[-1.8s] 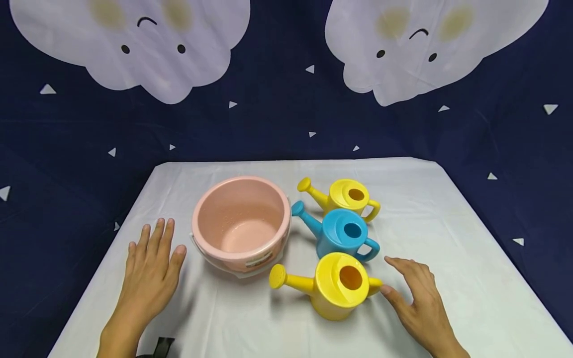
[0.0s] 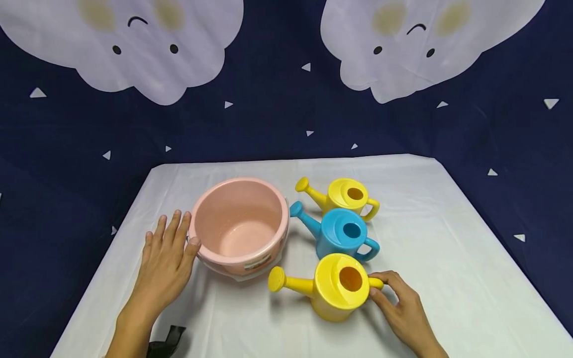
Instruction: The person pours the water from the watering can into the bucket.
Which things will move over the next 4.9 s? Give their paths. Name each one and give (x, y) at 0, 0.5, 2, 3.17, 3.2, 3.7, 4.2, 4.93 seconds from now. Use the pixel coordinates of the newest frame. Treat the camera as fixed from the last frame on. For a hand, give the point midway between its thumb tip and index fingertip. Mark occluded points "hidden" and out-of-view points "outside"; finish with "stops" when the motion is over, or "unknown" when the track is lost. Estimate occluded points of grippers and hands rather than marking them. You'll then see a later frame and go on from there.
yellow plastic watering can: (339, 287) (339, 288) (337, 289) (350, 286) (350, 285) (357, 271) (357, 244) (344, 208)
right hand: (369, 285) (369, 286) (366, 285) (387, 277) (388, 276) (400, 260) (399, 231) (383, 195)

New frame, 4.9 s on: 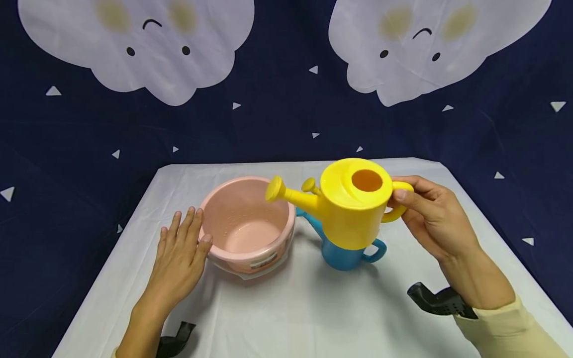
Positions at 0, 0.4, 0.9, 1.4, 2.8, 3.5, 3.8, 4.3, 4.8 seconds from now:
yellow plastic watering can: (354, 203) (346, 193) (339, 185) (332, 183) (318, 179) (319, 179) (320, 177) stops
right hand: (392, 191) (382, 177) (370, 167) (357, 162) (337, 154) (334, 154) (335, 152) stops

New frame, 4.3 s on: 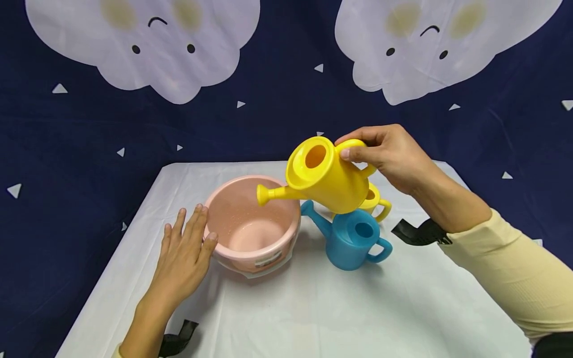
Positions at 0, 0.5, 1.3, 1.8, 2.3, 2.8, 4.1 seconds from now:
right hand: (339, 150) (337, 149) (332, 148) (330, 147) (325, 146) stops

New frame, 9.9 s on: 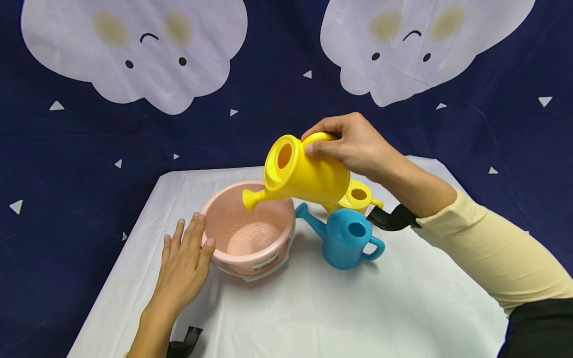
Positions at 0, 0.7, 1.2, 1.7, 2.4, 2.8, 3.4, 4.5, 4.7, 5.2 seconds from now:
yellow plastic watering can: (307, 170) (306, 168) (306, 170) (305, 171) (308, 173) (310, 173) (317, 183) (326, 210) (328, 213) (331, 223)
right hand: (306, 147) (310, 143) (315, 145) (316, 145) (320, 147) (327, 148) (342, 160) (358, 194) (360, 198) (364, 210)

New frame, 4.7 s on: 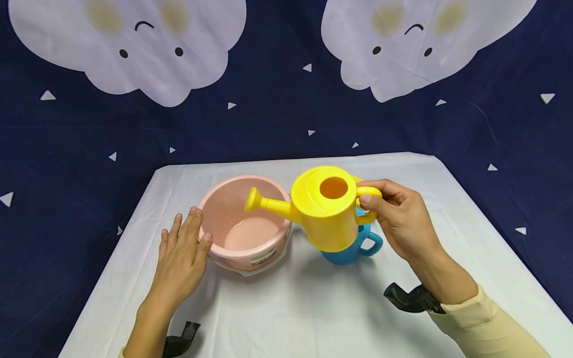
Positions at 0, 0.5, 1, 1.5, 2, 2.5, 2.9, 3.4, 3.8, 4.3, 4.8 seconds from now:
yellow plastic watering can: (327, 208) (330, 218) (333, 231) (335, 241) (335, 251) (331, 261) (329, 268) (326, 273) (324, 276) (321, 278) (319, 281)
right hand: (360, 193) (364, 205) (368, 219) (370, 231) (370, 247) (366, 256) (362, 261) (357, 267) (353, 269) (348, 272) (346, 274)

